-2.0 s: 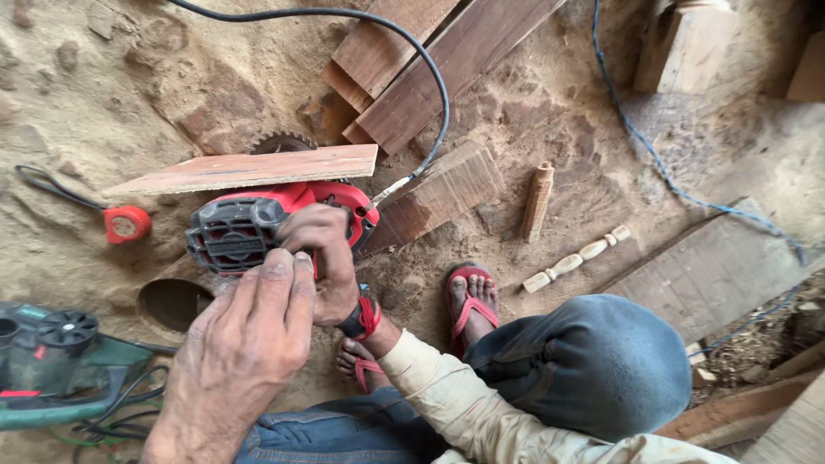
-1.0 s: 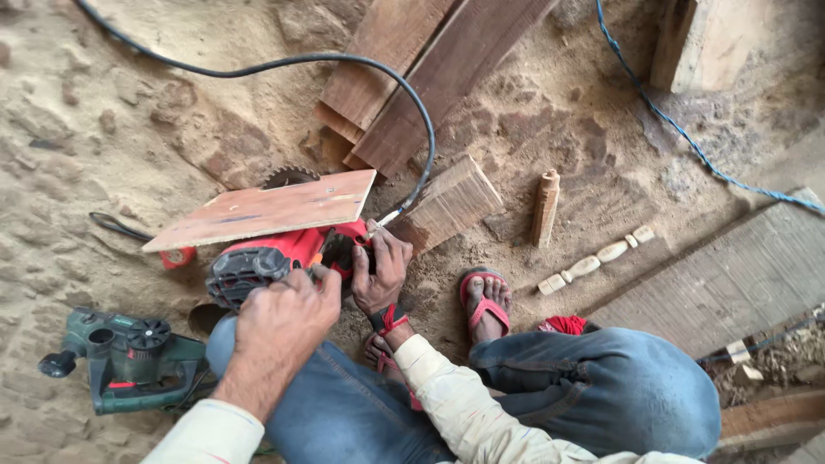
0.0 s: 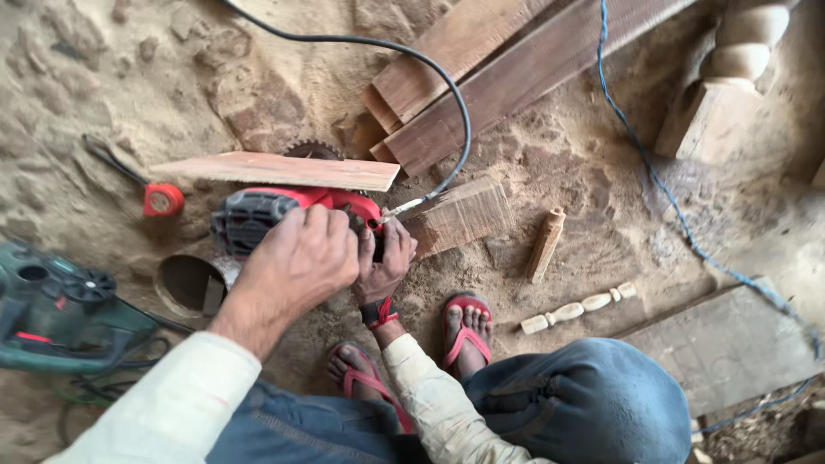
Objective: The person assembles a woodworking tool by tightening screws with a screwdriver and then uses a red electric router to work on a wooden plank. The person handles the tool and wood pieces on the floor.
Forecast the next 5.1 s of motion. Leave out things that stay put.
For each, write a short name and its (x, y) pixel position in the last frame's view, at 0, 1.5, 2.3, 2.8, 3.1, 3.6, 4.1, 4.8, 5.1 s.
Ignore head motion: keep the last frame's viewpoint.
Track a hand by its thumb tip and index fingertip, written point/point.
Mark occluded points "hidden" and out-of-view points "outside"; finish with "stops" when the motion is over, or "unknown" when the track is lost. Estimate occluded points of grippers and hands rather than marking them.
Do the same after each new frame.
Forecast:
red electric saw with plywood base: (291, 206) (269, 226) (265, 240) (255, 253) (258, 240) (248, 248) (253, 249) (258, 250) (247, 250)
left hand: (332, 246)/(323, 245) (309, 239)/(302, 227) (303, 260)/(298, 246) (321, 244)/(277, 242) (333, 249)/(285, 234) (296, 253)/(294, 233) (279, 262)/(268, 249) (317, 256)/(288, 262) (345, 245)/(299, 258)
right hand: (366, 232)/(386, 215) (333, 222)/(332, 205) (341, 233)/(327, 217) (317, 257)/(304, 229) (321, 230)/(321, 215) (308, 226)/(324, 226) (310, 252)/(297, 232) (332, 263)/(315, 243) (318, 253)/(315, 231)

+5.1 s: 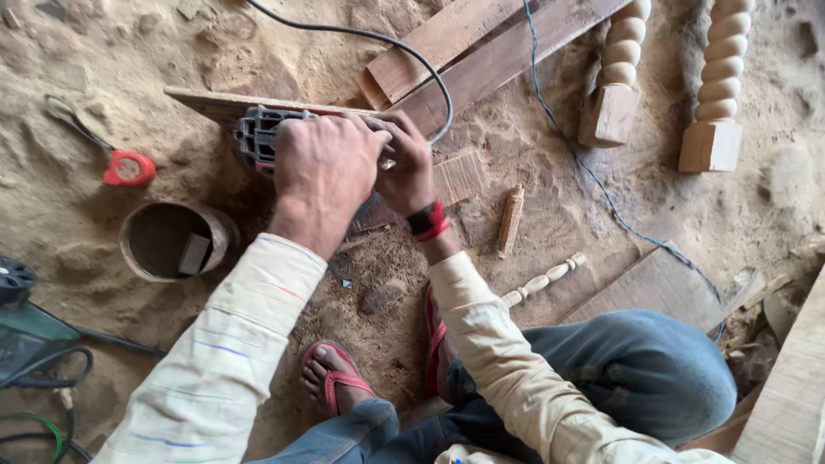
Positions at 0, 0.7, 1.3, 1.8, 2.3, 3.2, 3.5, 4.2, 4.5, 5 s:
left hand: (385, 144)/(337, 161) (343, 149)/(336, 135) (360, 131)/(345, 122) (364, 128)/(323, 139) (346, 138)/(340, 126) (364, 147)/(355, 132) (343, 179)/(331, 159) (371, 155)/(363, 156) (369, 165)/(359, 155) (356, 156)/(353, 150)
right hand: (358, 155)/(362, 128) (356, 152)/(350, 129) (364, 143)/(358, 126) (346, 153)/(349, 132) (358, 149)/(355, 131) (363, 157)/(364, 136) (383, 156)/(386, 126) (371, 107)/(358, 117) (363, 110)/(358, 121) (359, 111)/(356, 119)

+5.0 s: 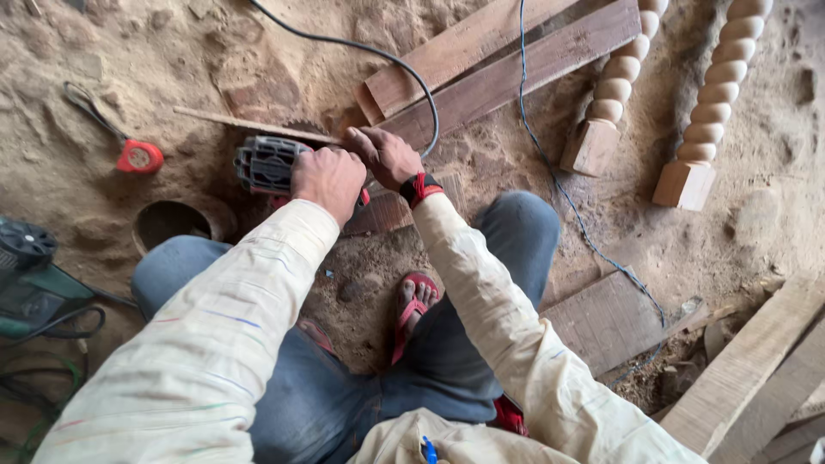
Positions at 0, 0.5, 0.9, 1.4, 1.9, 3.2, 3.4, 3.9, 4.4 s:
red electric saw with plywood base: (286, 161) (287, 163) (293, 165) (292, 163) (296, 163) (294, 158) (298, 160) (312, 171) (307, 199)
left hand: (343, 183)/(342, 175) (353, 191)/(347, 194) (345, 190)/(346, 178) (334, 190)/(323, 188) (347, 202)/(335, 198) (353, 192)/(345, 185) (358, 180)/(354, 173) (358, 187)/(354, 165) (386, 147)/(358, 119)
right hand: (352, 135)/(351, 134) (355, 132)/(357, 143) (356, 131)/(354, 135) (355, 129)/(356, 136) (359, 128)/(355, 133) (365, 126)/(357, 134) (364, 125)/(357, 135) (359, 201)/(369, 178) (342, 216)/(352, 199)

